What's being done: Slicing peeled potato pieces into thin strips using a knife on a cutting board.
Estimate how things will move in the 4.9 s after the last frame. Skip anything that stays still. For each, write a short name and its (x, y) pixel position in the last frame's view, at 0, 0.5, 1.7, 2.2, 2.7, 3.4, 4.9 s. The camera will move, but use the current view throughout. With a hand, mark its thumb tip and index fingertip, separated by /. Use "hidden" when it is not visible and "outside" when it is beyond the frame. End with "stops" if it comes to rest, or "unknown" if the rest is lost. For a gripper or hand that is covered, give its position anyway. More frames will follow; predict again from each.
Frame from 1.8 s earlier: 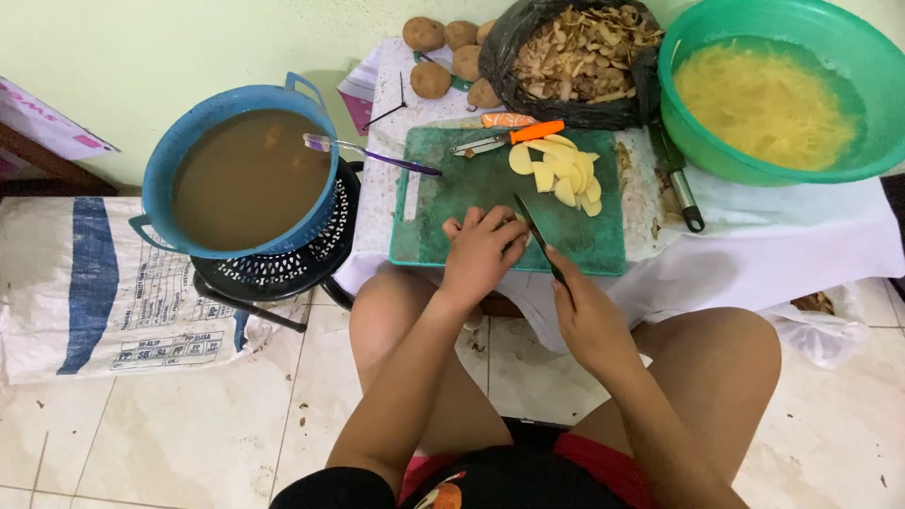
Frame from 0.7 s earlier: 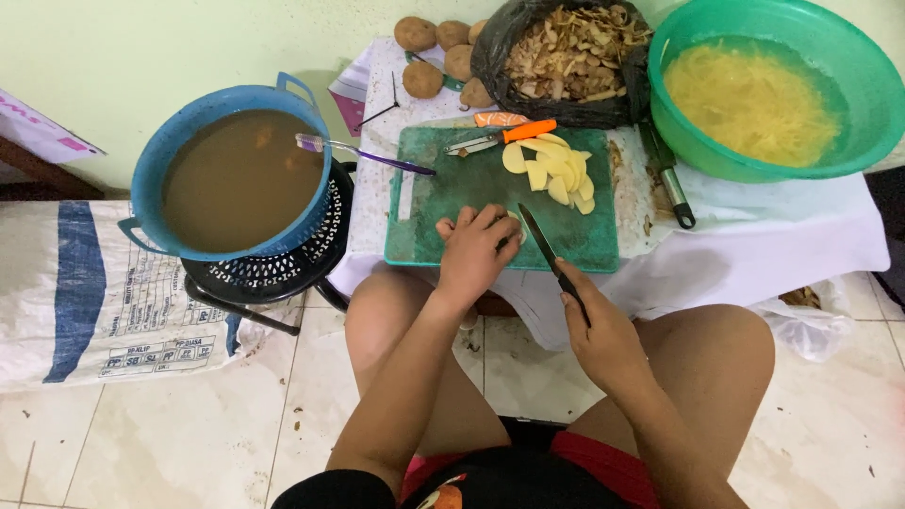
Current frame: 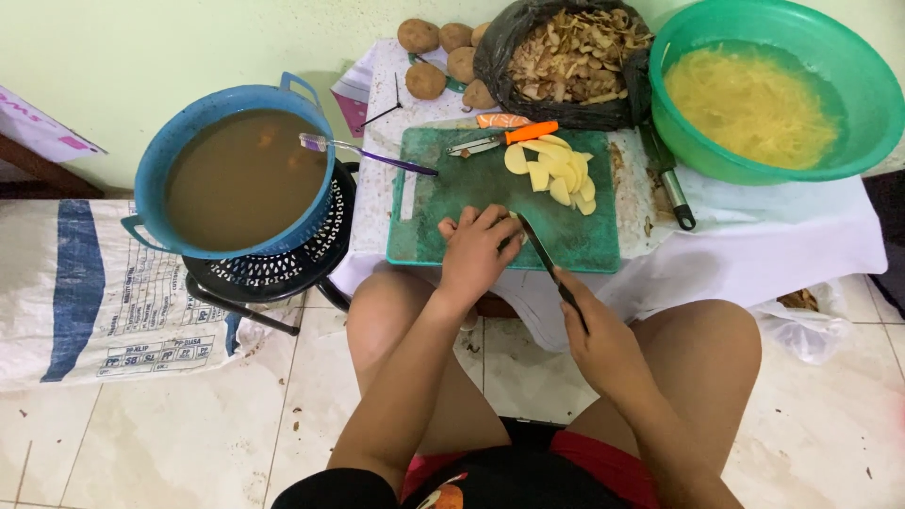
black-handled kitchen knife: (552, 270) (549, 262) (538, 247) (548, 257) (534, 241) (544, 258) (551, 272)
right hand: (565, 304)/(556, 268) (562, 291)/(553, 258) (551, 275)/(541, 245) (564, 285)/(552, 254) (546, 268)/(536, 240) (557, 286)/(547, 254) (565, 306)/(556, 273)

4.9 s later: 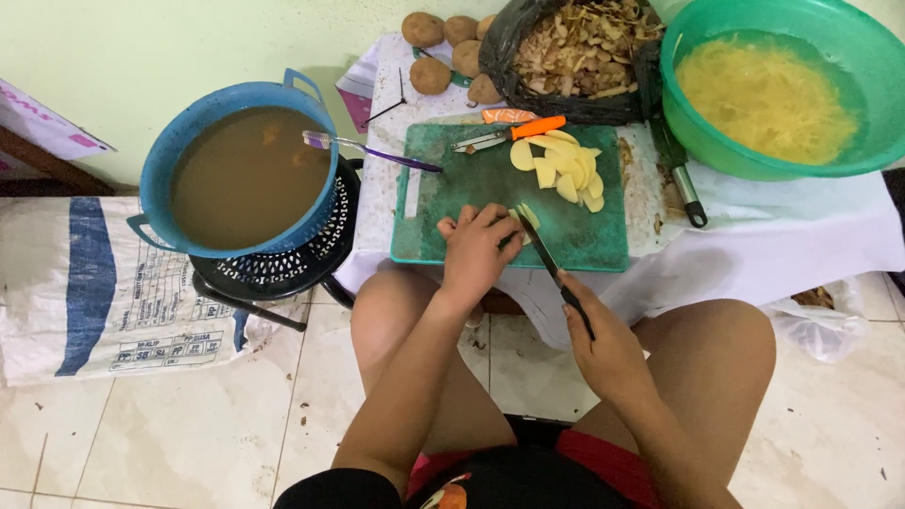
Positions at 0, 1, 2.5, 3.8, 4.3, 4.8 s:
black-handled kitchen knife: (556, 273) (555, 270) (536, 244) (548, 267) (536, 253) (549, 270)
right hand: (570, 307)/(561, 274) (570, 302)/(556, 265) (549, 274)/(540, 244) (563, 300)/(552, 265) (552, 284)/(540, 252) (564, 297)/(552, 264)

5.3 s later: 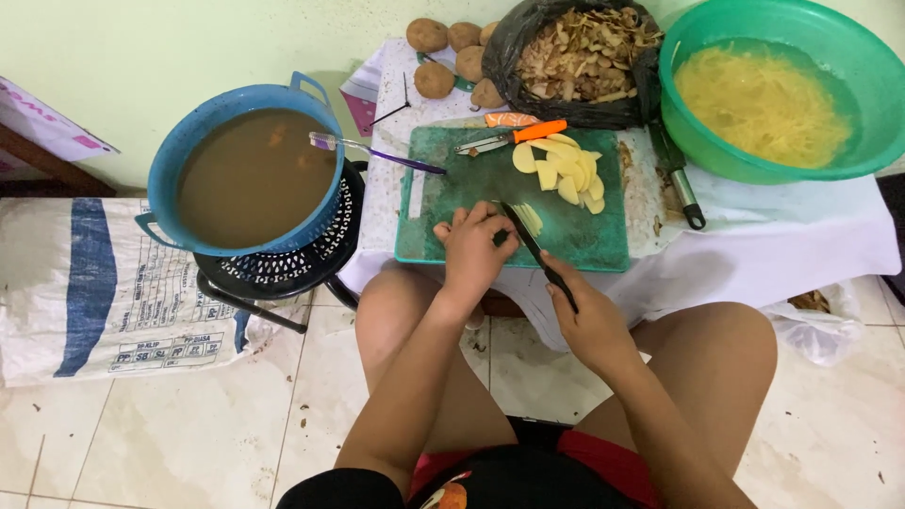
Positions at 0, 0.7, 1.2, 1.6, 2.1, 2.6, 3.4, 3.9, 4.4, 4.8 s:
black-handled kitchen knife: (540, 256) (556, 246) (563, 262) (558, 270) (610, 221) (767, 121) (810, 112) (672, 185) (640, 208) (584, 240)
potato slice cut into strips: (526, 219) (523, 221) (526, 221) (532, 224) (576, 164) hidden hidden hidden hidden hidden
potato slice cut into strips: (567, 189) (567, 189) (567, 189) (567, 189) (567, 189) (567, 189) (567, 189) (567, 184) (559, 182) (530, 221)
left hand: (514, 233)/(513, 233) (512, 230)/(511, 233) (520, 225)/(519, 228) (517, 221)/(523, 215) (503, 218)/(506, 211) (514, 230)/(511, 213) (515, 232)/(513, 218) (567, 195)/(560, 174) (559, 188)/(550, 188) (532, 240)/(526, 228)
right hand: (555, 283)/(543, 255) (568, 267)/(561, 238) (580, 283)/(572, 256) (579, 287)/(567, 261) (636, 242)/(627, 209) (776, 127)/(776, 120) (815, 139)/(826, 122) (662, 203)/(669, 178) (645, 233)/(652, 216) (599, 266)/(597, 246)

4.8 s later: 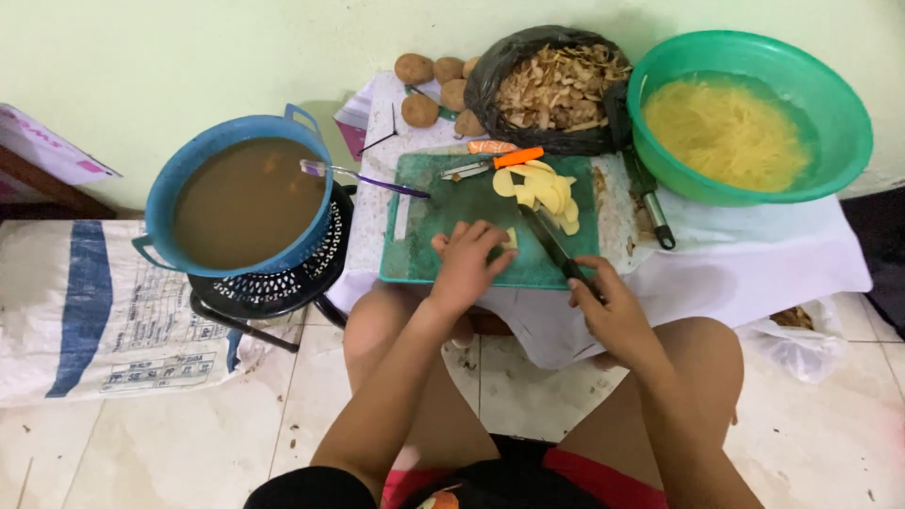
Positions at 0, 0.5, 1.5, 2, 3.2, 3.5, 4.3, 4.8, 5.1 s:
black-handled kitchen knife: (561, 257) (536, 273) (526, 273) (533, 282) (526, 277) (540, 289) (540, 294) (522, 271) (533, 293)
potato slice cut into strips: (509, 239) (508, 247) (505, 260) (503, 257) hidden hidden (508, 241) stops
right hand: (575, 282)/(574, 263) (546, 295)/(541, 271) (537, 302)/(532, 275) (543, 312)/(537, 282) (538, 307)/(532, 279) (549, 314)/(542, 285) (550, 319)/(543, 292) (532, 298)/(526, 273) (548, 323)/(543, 298)

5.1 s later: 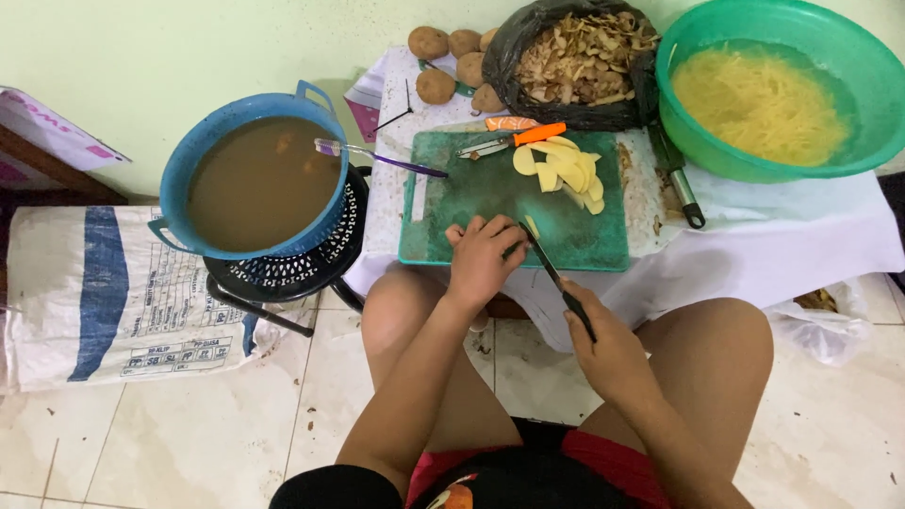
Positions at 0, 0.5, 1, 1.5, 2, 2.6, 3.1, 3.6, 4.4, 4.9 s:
black-handled kitchen knife: (556, 279) (558, 272) (560, 286) (556, 277) (561, 285) (543, 256) (560, 279) (552, 276) (555, 278) (542, 263)
right hand: (572, 310)/(566, 283) (570, 298)/(561, 268) (570, 313)/(563, 285) (569, 304)/(562, 274) (574, 316)/(569, 286) (555, 281)/(548, 255) (572, 304)/(564, 275) (563, 299)/(557, 272) (566, 304)/(560, 277) (555, 288)/(548, 261)

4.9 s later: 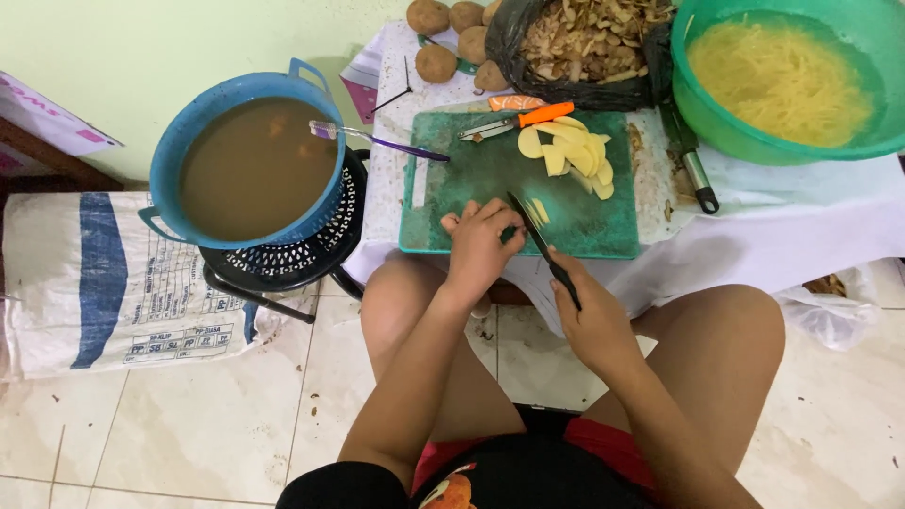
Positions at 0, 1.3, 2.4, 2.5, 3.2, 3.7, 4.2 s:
black-handled kitchen knife: (546, 252) (576, 277) (767, 136) (803, 98) (904, 57) (782, 102) (706, 193)
potato slice cut into strips: (536, 212) (536, 214) (754, 82) (781, 43) hidden hidden hidden
left hand: (524, 230)/(524, 228) (524, 223)/(522, 226) (522, 220)/(519, 211) (523, 219)/(520, 211) (530, 225)/(528, 216) (548, 178)/(548, 147) (550, 156)/(539, 169)
right hand: (559, 278)/(551, 250) (589, 306)/(584, 269) (776, 158)/(789, 126) (805, 115)/(816, 88) outside (790, 139)/(795, 104) (719, 214)/(714, 181)

